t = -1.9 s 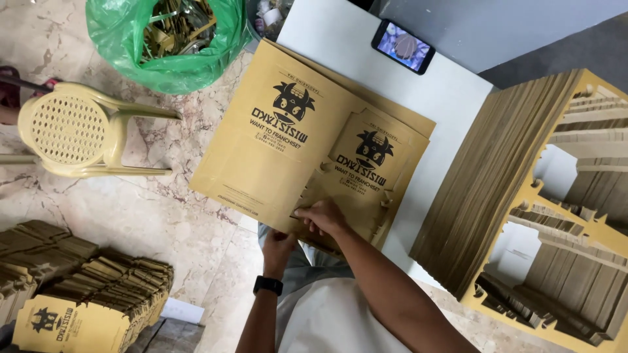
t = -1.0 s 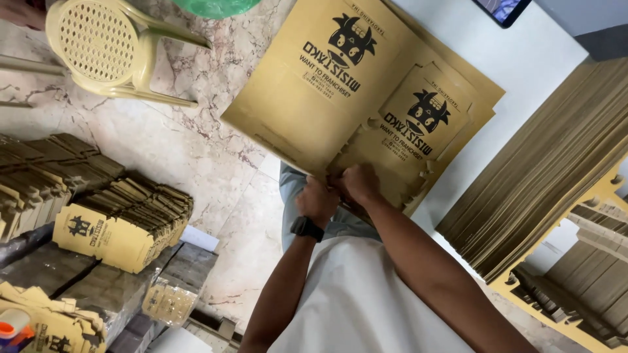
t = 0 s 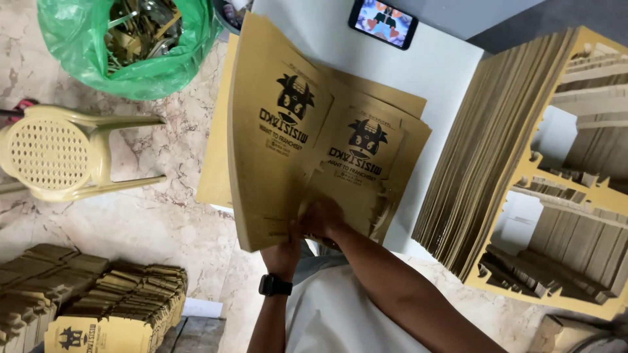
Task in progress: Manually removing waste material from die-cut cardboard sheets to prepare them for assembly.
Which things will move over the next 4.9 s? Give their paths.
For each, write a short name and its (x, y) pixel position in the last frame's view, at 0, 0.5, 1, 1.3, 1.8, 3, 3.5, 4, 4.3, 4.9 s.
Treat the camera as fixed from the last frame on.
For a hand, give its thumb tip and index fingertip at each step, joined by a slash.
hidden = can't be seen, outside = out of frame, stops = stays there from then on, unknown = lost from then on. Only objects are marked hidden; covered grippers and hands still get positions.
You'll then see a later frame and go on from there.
batch of printed die-cut cardboard sheets: (319, 152) (305, 152) (313, 155) (316, 158) (309, 158) (310, 156) (311, 154) (309, 149) stops
left hand: (293, 232)/(293, 229) (273, 211)/(271, 215) (236, 196)/(224, 202) (222, 169)/(196, 143) (209, 172)/(191, 152) (211, 172)/(194, 150) (361, 225)/(380, 202) (374, 227)/(369, 180) stops
right hand: (296, 226)/(305, 225) (300, 222)/(313, 227) (376, 246)/(388, 249) (364, 244)/(384, 239) (359, 245)/(382, 239) (353, 259)/(367, 232) (374, 234)/(372, 244) (362, 241)/(359, 246) stops

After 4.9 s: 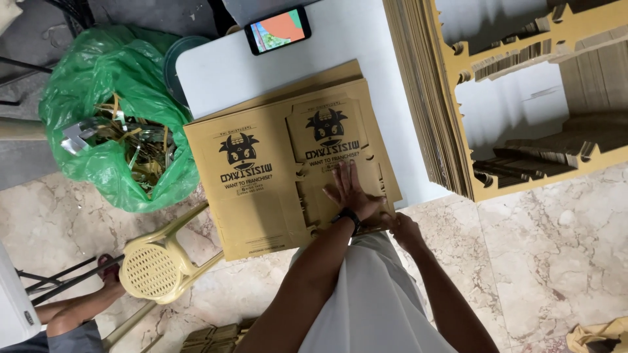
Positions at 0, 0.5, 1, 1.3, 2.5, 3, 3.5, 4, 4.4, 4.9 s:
batch of printed die-cut cardboard sheets: (292, 170) (291, 168) (290, 171) (290, 170) (289, 166) (293, 169) (294, 171) (293, 173) (292, 173) (296, 189)
bundle of printed cardboard box blanks: (336, 162) (334, 160) (332, 163) (332, 161) (332, 159) (335, 161) (337, 163) (335, 164) (336, 167) (356, 169)
left hand: (383, 197)/(351, 160) (382, 198)/(351, 161) (378, 198)/(350, 161) (382, 197)/(348, 162) (373, 195)/(350, 160) (383, 216)/(362, 169) (375, 209)/(367, 178) (378, 230)/(370, 232) (361, 241)/(359, 231) (334, 239)/(330, 245)
right hand: (382, 213)/(389, 220) (386, 209)/(392, 205) (385, 207)/(388, 204) (387, 209)/(389, 205) (376, 218)/(386, 223) (381, 210)/(382, 219) (379, 212)/(385, 225) (403, 200)/(395, 219) (371, 215)/(369, 216) (385, 216)/(391, 213)

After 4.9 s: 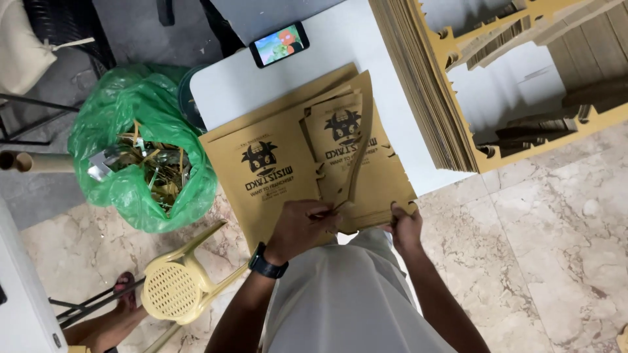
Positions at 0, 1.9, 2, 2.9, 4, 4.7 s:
batch of printed die-cut cardboard sheets: (299, 169) (318, 167) (319, 169) (307, 174) (307, 171) (311, 175)
bundle of printed cardboard box blanks: (359, 162) outside outside hidden hidden hidden
left hand: (339, 213)/(336, 219) (378, 226)/(377, 221) (380, 228)/(378, 222) (391, 223)/(389, 223) (252, 217)/(235, 212) (248, 213)/(233, 210)
right hand: (392, 204)/(398, 202) outside outside unknown

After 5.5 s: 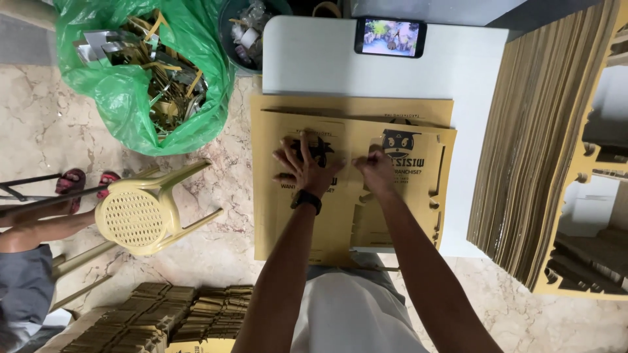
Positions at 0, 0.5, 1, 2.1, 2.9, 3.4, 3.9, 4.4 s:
batch of printed die-cut cardboard sheets: (351, 188) (352, 189) (349, 189) (355, 183) (355, 186) (349, 178) (353, 179) (349, 173)
left hand: (343, 164)/(301, 132) (347, 160)/(300, 131) (348, 161)/(299, 131) (353, 204)/(341, 155) (355, 201)/(340, 153) (353, 204)/(341, 154) (353, 193)/(337, 159) (348, 195)/(340, 151)
right hand: (353, 160)/(364, 163) (358, 162)/(362, 164) (354, 166)/(361, 169) (348, 157)/(357, 176) (360, 157)/(357, 171) (343, 168)/(354, 180) (356, 161)/(353, 186) (361, 150)/(348, 167)

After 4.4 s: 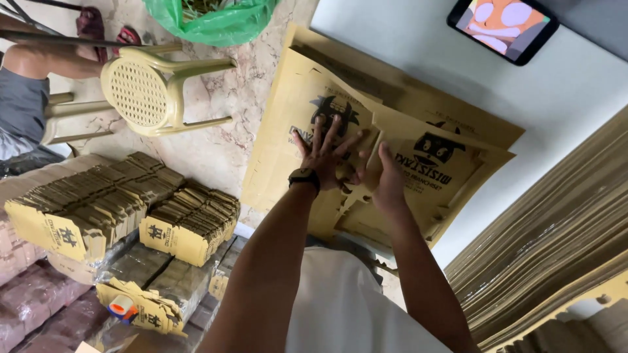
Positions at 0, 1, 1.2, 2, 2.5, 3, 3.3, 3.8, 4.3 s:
batch of printed die-cut cardboard sheets: (359, 162) (347, 171) (346, 175) (337, 177) (344, 180) (339, 173) (338, 174) (341, 170) (342, 170)
left hand: (347, 182)/(362, 134) (279, 107)/(272, 80) (280, 108)/(275, 85) (276, 99)/(265, 92) (288, 98)/(279, 91) (283, 90)/(279, 75) (294, 72)/(301, 66) (287, 76)/(296, 73) (292, 71)/(302, 69)
right hand: (383, 146)/(362, 156) (352, 124)/(388, 131) (356, 126)/(388, 131) (342, 135)/(376, 137) (270, 106)/(276, 118) (283, 93)/(281, 116) (295, 78)/(286, 109) (296, 85)/(296, 105) (298, 81)/(294, 103)

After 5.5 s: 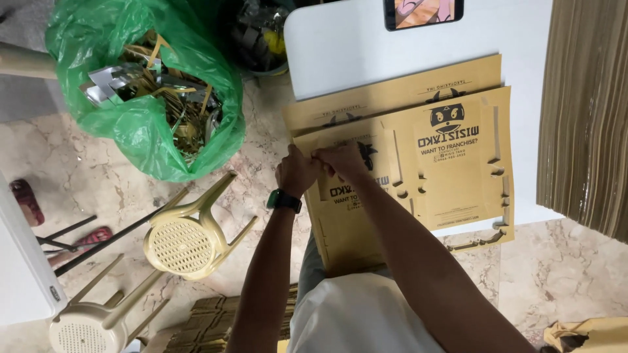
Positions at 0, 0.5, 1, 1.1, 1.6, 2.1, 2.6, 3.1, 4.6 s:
left hand: (316, 161)/(299, 156) (315, 155)/(310, 144) (320, 163)/(309, 155) (321, 164)/(310, 153) (316, 154)/(294, 128) (309, 148)/(309, 146) (307, 150)/(308, 137) (316, 152)/(301, 129) (310, 155)/(306, 142)
right hand: (316, 155)/(324, 169) (311, 162)/(327, 169) (313, 152)/(330, 165) (314, 156)/(333, 165) (312, 149)/(327, 169) (321, 147)/(324, 165) (319, 146)/(324, 167) (318, 143)/(322, 164) (324, 143)/(327, 164)

